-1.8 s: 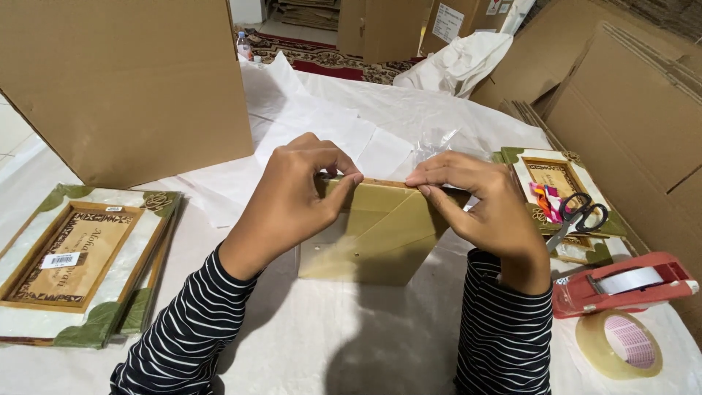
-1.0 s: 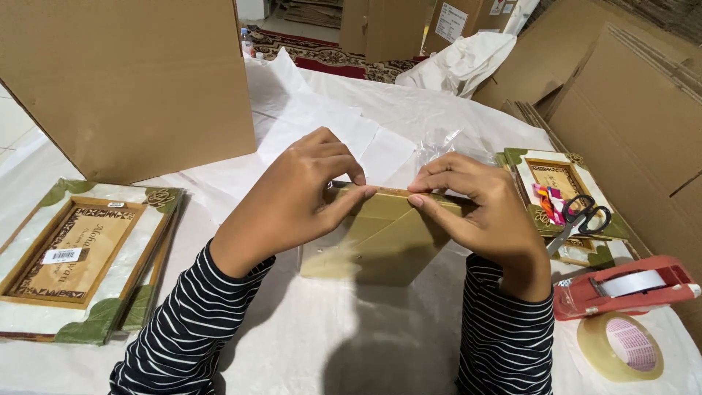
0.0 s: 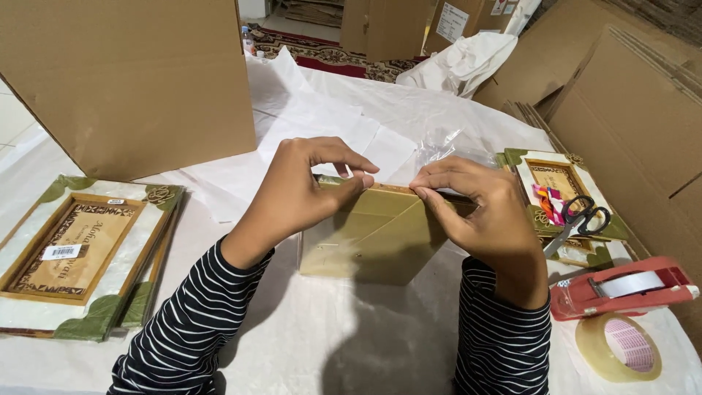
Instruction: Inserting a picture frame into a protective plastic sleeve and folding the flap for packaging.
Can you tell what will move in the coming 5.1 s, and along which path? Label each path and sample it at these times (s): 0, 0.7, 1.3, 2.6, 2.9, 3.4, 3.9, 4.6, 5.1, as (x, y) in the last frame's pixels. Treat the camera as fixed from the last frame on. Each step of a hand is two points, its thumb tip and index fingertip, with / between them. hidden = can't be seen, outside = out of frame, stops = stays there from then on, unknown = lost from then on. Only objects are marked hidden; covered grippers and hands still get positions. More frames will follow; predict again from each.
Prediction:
picture frame in clear plastic sleeve: (371, 232) (372, 232) (372, 232) (378, 233) (376, 231) (375, 231) (376, 232) (390, 234) (384, 236)
left hand: (377, 175)/(376, 175) (365, 177)/(385, 183) (356, 181)/(383, 191) (393, 187)/(379, 191) (388, 181)/(374, 184) (386, 177)/(377, 186) (382, 188)/(379, 186) (378, 192)/(379, 183) (365, 188)/(369, 181)
right hand: (416, 188)/(415, 186) (424, 191)/(412, 188) (433, 197)/(406, 189) (401, 194)/(408, 193) (402, 187)/(408, 190) (406, 185)/(406, 183) (417, 192)/(395, 183) (673, 214)/(671, 204) (597, 292)/(615, 297)

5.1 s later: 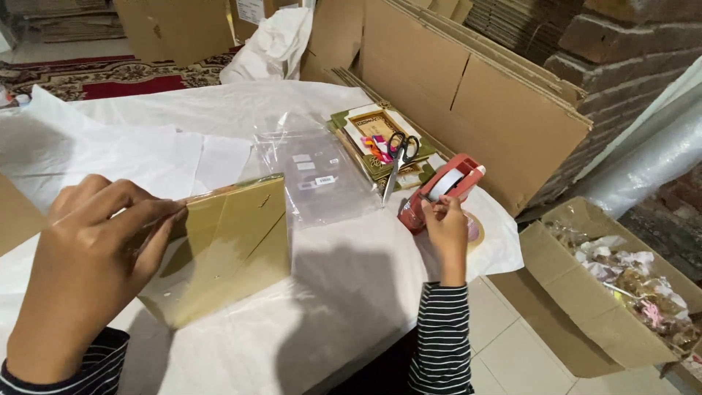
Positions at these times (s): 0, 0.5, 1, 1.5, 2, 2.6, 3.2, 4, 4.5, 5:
right hand: (426, 203)/(439, 200) (424, 198)/(430, 189) (413, 201)/(417, 199) (418, 202)/(427, 224) (417, 198)/(435, 198) (419, 199)/(433, 205) (419, 197)/(431, 202) (409, 208)/(429, 216) (412, 213)/(420, 217) (408, 218)/(421, 217)

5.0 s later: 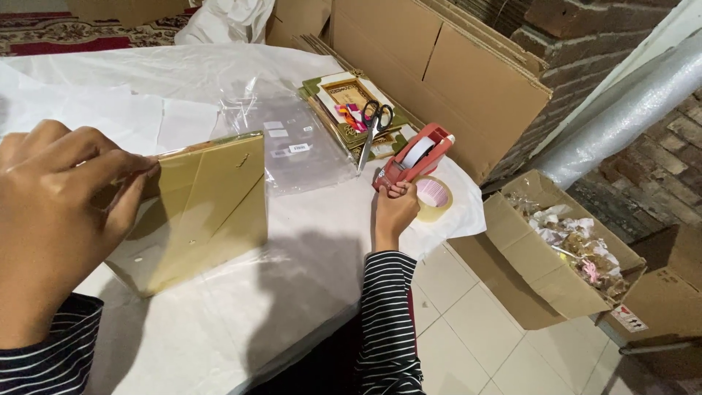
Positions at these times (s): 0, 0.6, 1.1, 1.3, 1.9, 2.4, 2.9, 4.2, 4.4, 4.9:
right hand: (382, 186)/(395, 184) (384, 181)/(389, 183) (388, 177)/(387, 182) (389, 177)/(387, 185) (394, 164)/(400, 184) (393, 166)/(410, 171) stops

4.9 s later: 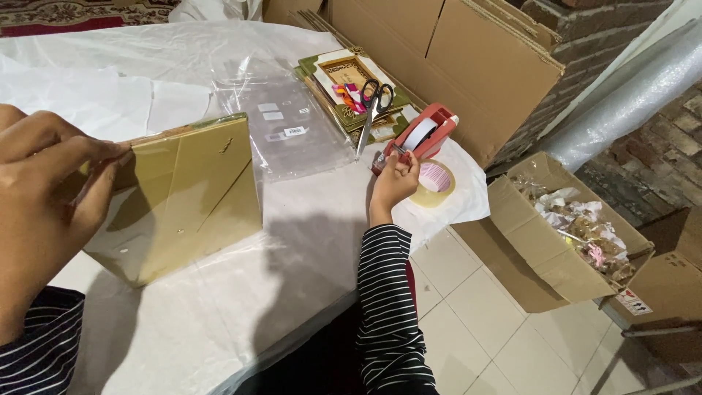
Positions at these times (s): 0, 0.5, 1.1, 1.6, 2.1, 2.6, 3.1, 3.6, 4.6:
picture frame in clear plastic sleeve: (172, 197) (173, 197) (173, 197) (172, 197) (173, 196) (173, 199) (172, 204) (143, 215) (147, 210)
small piece of clear tape: hidden hidden hidden hidden hidden (400, 159) (374, 160) (195, 128) (149, 80)
left hand: (125, 151)/(118, 153) (117, 154)/(116, 152) (121, 151)/(120, 153) (122, 153)/(119, 152) (119, 154)/(118, 152) (122, 150)/(121, 153) (117, 159)/(115, 156) (101, 159)/(98, 158) (112, 147)/(118, 146)
right hand: (396, 153)/(408, 151) (398, 154)/(408, 151) (400, 155)/(408, 151) (398, 155)/(409, 151) (400, 155)/(408, 150) (397, 157)/(409, 151) (367, 167)/(382, 153) (201, 134)/(215, 80) (160, 83)/(159, 73)

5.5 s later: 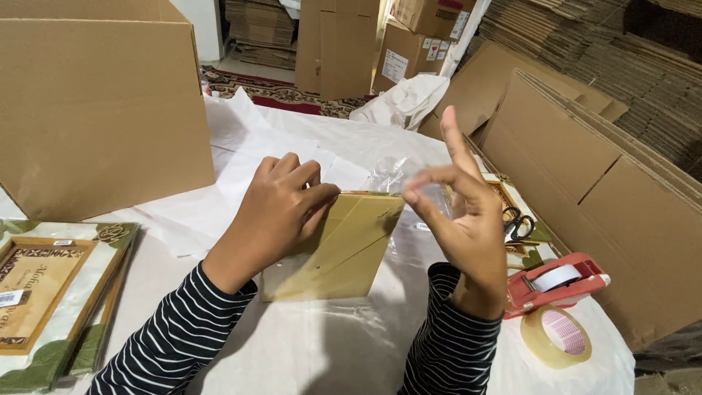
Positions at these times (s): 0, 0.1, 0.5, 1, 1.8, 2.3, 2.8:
small piece of clear tape: (404, 190) (400, 187) (364, 194) (359, 193) (354, 194) (354, 189) (356, 187)
right hand: (405, 190)/(409, 190) (400, 186)/(423, 128) (361, 205)/(378, 130) (356, 196)/(403, 109) (354, 190)/(410, 104) stops

